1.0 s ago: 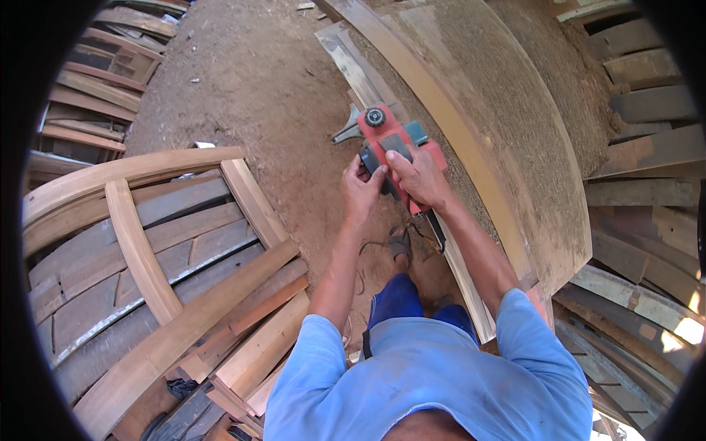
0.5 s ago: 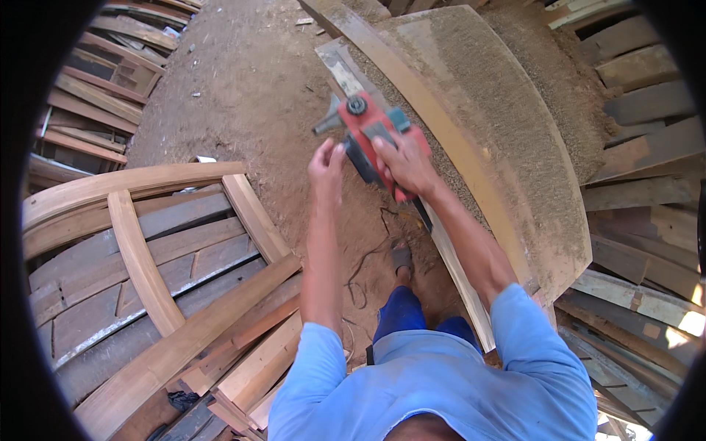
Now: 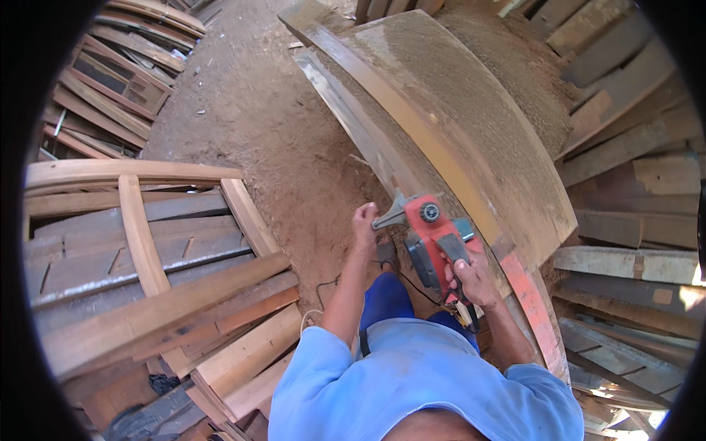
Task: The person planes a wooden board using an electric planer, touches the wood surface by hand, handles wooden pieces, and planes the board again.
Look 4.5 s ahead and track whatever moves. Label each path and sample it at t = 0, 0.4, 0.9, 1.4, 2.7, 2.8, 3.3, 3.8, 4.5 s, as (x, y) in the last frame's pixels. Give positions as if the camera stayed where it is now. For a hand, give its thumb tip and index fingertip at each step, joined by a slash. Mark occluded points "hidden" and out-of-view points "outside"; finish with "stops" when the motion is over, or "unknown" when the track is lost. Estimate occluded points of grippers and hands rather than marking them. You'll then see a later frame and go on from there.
red electric planer: (439, 243) (518, 314) (494, 343) (473, 334) (457, 304) (455, 301) (448, 285) (441, 273) (431, 256)
left hand: (371, 203)/(371, 204) (457, 280)/(457, 282) (450, 343)/(444, 336) (461, 339)/(441, 326) (447, 312)/(439, 302) (443, 308)/(435, 299) (437, 291)/(425, 284) (426, 280)/(417, 273) (419, 264)/(411, 259)
right hand: (454, 258)/(445, 260) (527, 323)/(514, 319) (503, 355)/(497, 355) (477, 357)/(476, 353) (461, 325)/(460, 319) (459, 322)/(459, 318) (452, 306)/(455, 308) (445, 293)/(448, 296) (433, 274)/(438, 279)

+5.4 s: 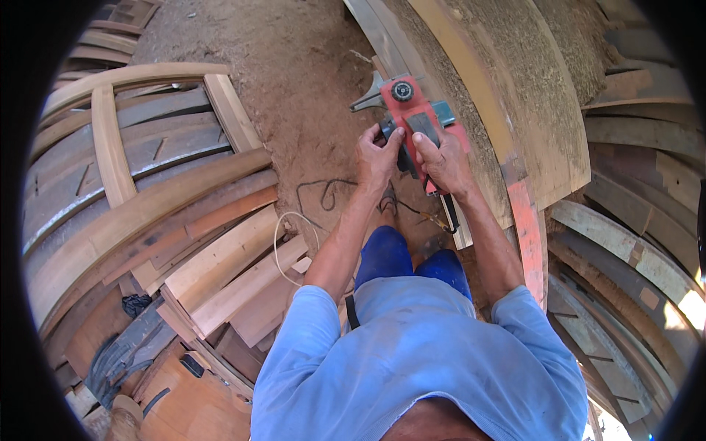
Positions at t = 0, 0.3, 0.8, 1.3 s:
red electric planer: (416, 122) (409, 106) (402, 87) (394, 69)
left hand: (402, 130)/(391, 125) (395, 115)/(387, 112) (385, 96)/(379, 96) (378, 78)/(372, 79)
right hand: (414, 133)/(420, 149) (407, 116)/(414, 132) (398, 93)/(404, 111) (388, 71)/(396, 92)

